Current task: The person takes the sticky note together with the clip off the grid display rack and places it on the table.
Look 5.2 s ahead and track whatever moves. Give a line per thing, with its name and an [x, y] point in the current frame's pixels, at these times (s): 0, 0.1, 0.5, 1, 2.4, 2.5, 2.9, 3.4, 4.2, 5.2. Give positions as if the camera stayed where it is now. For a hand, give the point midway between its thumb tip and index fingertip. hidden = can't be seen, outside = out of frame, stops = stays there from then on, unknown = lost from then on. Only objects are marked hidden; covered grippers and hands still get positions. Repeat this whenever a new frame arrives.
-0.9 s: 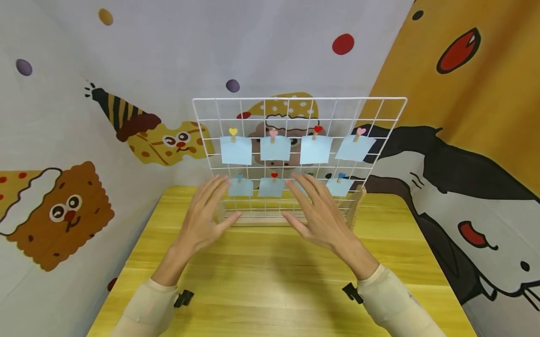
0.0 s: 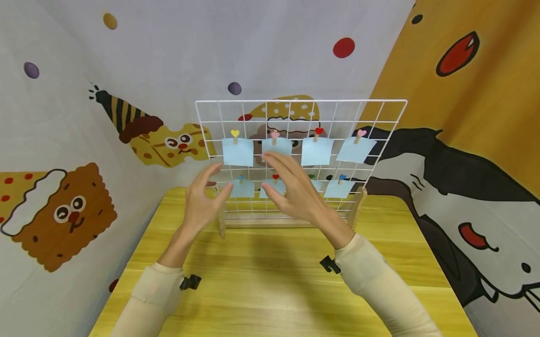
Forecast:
left hand: [227, 174] [227, 173] [227, 167] [228, 164] [227, 161] [228, 161] [228, 161] [229, 161] [228, 161] [227, 167]
right hand: [263, 170] [261, 167] [254, 157] [244, 144] [232, 136] [232, 137] [233, 137] [234, 137] stops

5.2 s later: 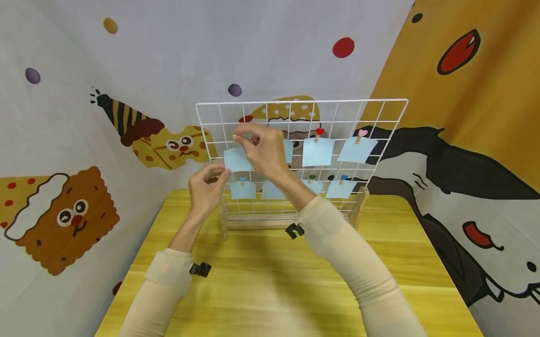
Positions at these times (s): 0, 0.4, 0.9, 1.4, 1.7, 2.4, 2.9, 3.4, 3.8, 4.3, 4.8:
light blue sticky note: [237, 160] [238, 168] [239, 184] [241, 200] [242, 210] [240, 226] [240, 234] [240, 241] stops
yellow heart wooden clip: [235, 139] [243, 147] [260, 173] [282, 192] [291, 201] [303, 221] [319, 232] [331, 242] [337, 248] [345, 254] [356, 249]
left hand: [229, 169] [229, 179] [228, 195] [231, 211] [233, 221] [231, 238] [232, 245] [231, 251] stops
right hand: [235, 134] [243, 146] [263, 173] [285, 194] [293, 203] [306, 223] [320, 234] [333, 245] [340, 250] [350, 253] [361, 248]

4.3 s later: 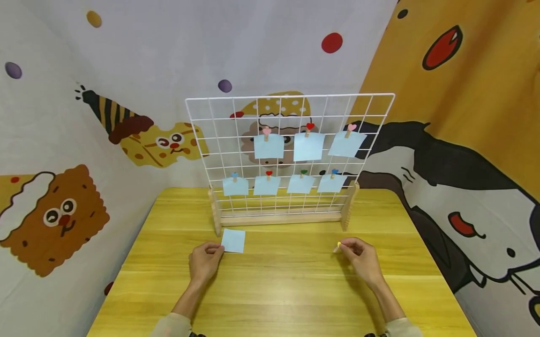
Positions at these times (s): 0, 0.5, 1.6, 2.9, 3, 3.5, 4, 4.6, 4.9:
yellow heart wooden clip: [337, 247] [347, 242] stops
left hand: [223, 248] [222, 249] [223, 248] [224, 250] [223, 250] [222, 249] [221, 242] [222, 232] [227, 223]
right hand: [342, 246] [353, 241] [354, 236] [356, 237] [356, 237] [357, 236] [360, 232] [354, 223] [347, 217]

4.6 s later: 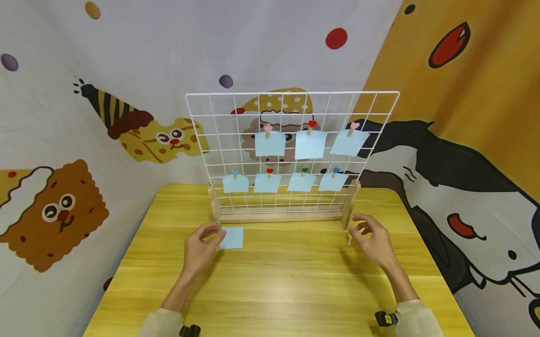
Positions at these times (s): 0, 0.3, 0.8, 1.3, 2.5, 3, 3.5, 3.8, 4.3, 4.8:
left hand: [222, 230] [227, 221] [235, 208] [243, 195] [254, 165] [258, 160] [260, 157] stops
right hand: [354, 223] [348, 217] [339, 208] [333, 198] [303, 163] [295, 151] [285, 141] [278, 137] [270, 133] [267, 131]

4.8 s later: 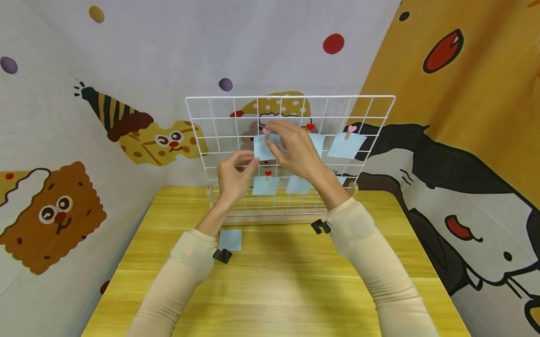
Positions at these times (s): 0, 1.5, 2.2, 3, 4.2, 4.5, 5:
light blue sticky note: [264, 148] [265, 148] [266, 148] [265, 156] [261, 194] [258, 205] [256, 224]
pink heart wooden clip: [267, 133] [267, 135] [266, 134] [270, 139] [298, 180] [305, 191] [318, 208]
left hand: [258, 157] [259, 157] [258, 157] [255, 165] [250, 205] [248, 216] [246, 234]
right hand: [266, 134] [267, 133] [267, 130] [273, 136] [300, 181] [308, 192] [321, 209]

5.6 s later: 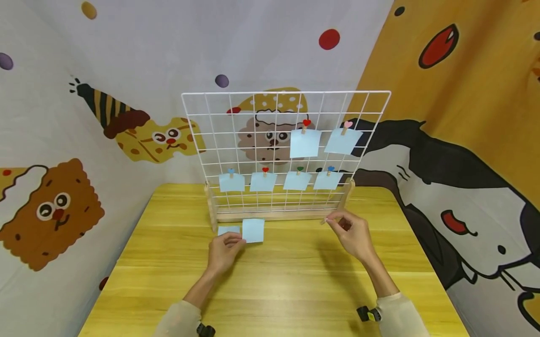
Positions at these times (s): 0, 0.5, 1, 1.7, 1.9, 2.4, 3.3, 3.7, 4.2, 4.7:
pink heart wooden clip: [325, 221] [333, 228] [343, 235] [355, 238] [356, 240] [353, 240] stops
right hand: [329, 221] [339, 229] [347, 237] [359, 239] [361, 238] [357, 237] [356, 238] [356, 237] stops

